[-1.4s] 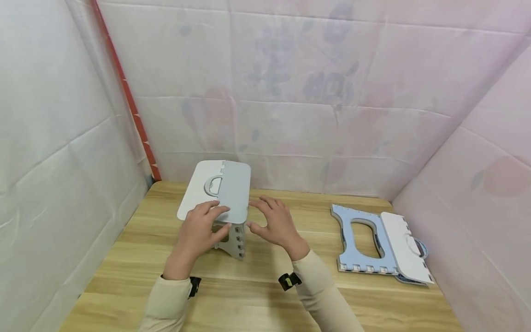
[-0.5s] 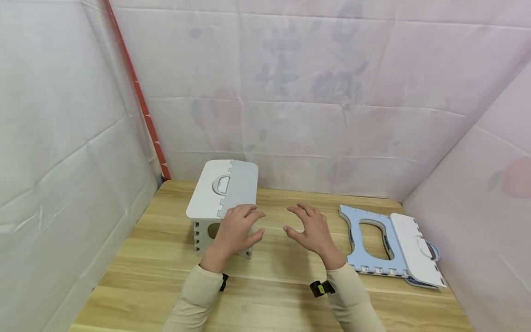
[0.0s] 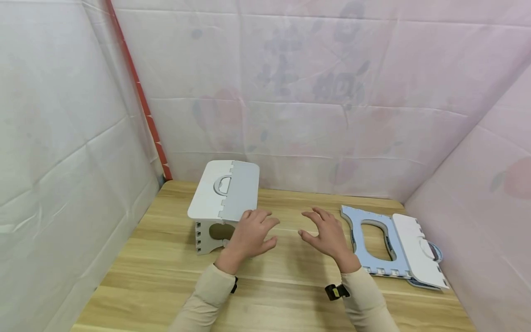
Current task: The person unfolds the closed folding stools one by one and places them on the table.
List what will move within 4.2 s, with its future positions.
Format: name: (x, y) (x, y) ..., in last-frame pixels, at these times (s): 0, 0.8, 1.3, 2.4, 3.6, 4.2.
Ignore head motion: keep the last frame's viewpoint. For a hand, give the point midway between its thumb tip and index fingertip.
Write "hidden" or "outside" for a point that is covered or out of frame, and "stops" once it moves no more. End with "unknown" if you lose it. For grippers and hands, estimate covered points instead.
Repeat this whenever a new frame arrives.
left hand: (285, 231) (297, 240) (304, 244) (321, 251) (346, 263) (352, 267)
right hand: (310, 225) (327, 232) (338, 234) (361, 242) (397, 246) (419, 251)

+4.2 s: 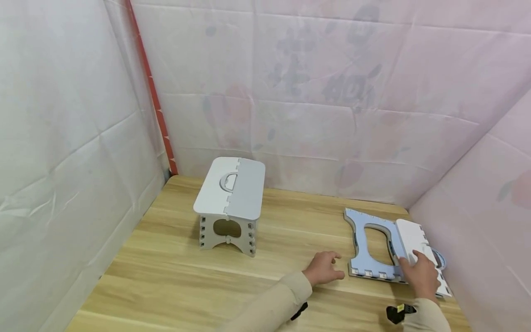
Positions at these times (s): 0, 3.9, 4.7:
right hand: (422, 257) (456, 280) (457, 271)

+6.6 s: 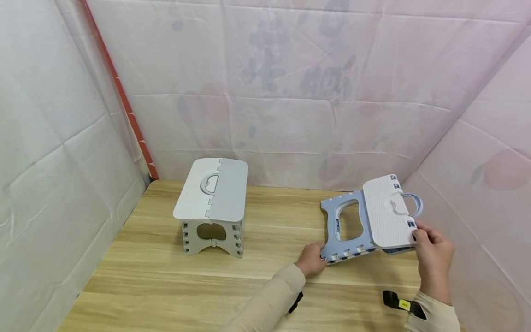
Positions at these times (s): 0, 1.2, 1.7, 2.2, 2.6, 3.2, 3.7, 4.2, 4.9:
blue and white folding stool: (369, 220) (361, 214) (357, 212) (347, 209) (338, 207) stops
left hand: (336, 260) (332, 261) (331, 262) (330, 261) (327, 263) (328, 263) (332, 249) (340, 240) (342, 242)
right hand: (428, 228) (409, 216) (403, 214) (388, 208) (371, 203) (364, 202) stops

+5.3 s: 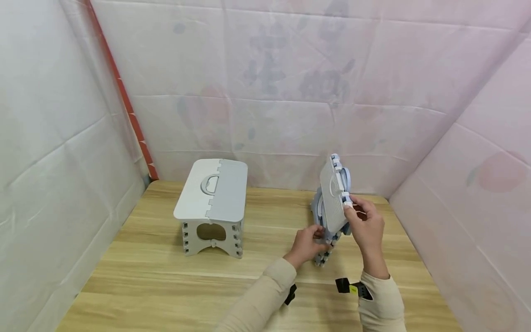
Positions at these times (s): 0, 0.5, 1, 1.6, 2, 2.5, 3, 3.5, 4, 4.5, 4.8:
left hand: (338, 243) (339, 244) (338, 244) (338, 245) (337, 245) (337, 244) (334, 245) (332, 245) (329, 245) (325, 244) (323, 243)
right hand: (360, 202) (358, 221) (350, 234) (345, 239) (343, 239) (344, 239) (348, 239) (350, 240) stops

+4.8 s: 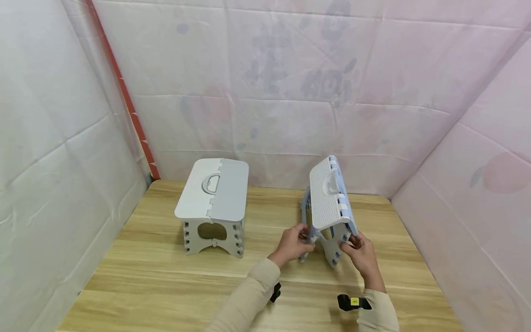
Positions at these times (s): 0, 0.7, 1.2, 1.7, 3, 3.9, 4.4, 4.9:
left hand: (323, 243) (318, 242) (314, 241) (312, 241) (309, 240) (311, 226) (325, 218) (335, 222)
right hand: (352, 238) (353, 236) (353, 236) (353, 237) (352, 236) (361, 229) (363, 221) (352, 213)

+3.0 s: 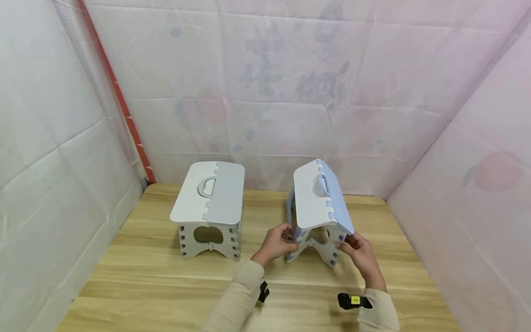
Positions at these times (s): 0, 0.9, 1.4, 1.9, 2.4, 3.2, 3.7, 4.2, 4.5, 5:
left hand: (305, 242) (307, 228) (320, 220) (331, 224) (328, 224) (323, 225) stops
right hand: (348, 238) (356, 231) (358, 222) (348, 215) (347, 214) (345, 217) (344, 218) (343, 219) stops

